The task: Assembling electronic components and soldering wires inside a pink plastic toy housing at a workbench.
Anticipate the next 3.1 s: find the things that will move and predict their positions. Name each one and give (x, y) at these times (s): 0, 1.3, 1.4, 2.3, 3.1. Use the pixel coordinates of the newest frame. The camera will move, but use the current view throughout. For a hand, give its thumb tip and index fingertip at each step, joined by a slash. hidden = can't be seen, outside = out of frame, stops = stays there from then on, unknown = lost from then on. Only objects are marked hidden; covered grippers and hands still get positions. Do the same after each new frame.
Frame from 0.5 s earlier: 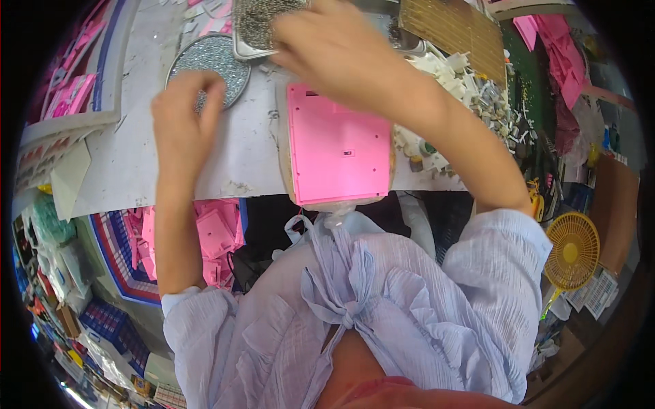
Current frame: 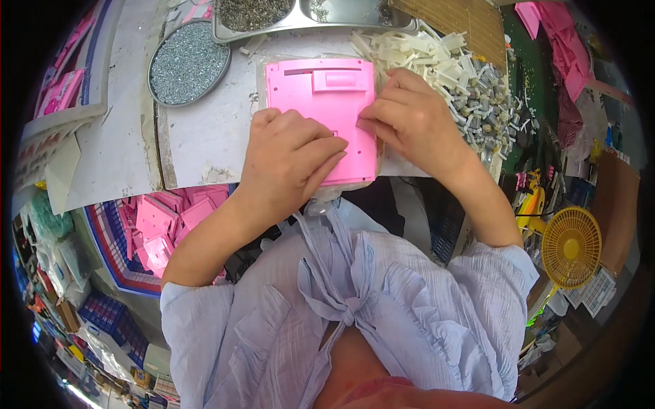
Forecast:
electric screwdriver: hidden hidden (424, 16) (481, 137) (517, 199)
left hand: (335, 157)/(338, 146) (291, 132)/(295, 124) (307, 155)/(309, 145) (334, 166)/(335, 153) (180, 61)/(176, 61)

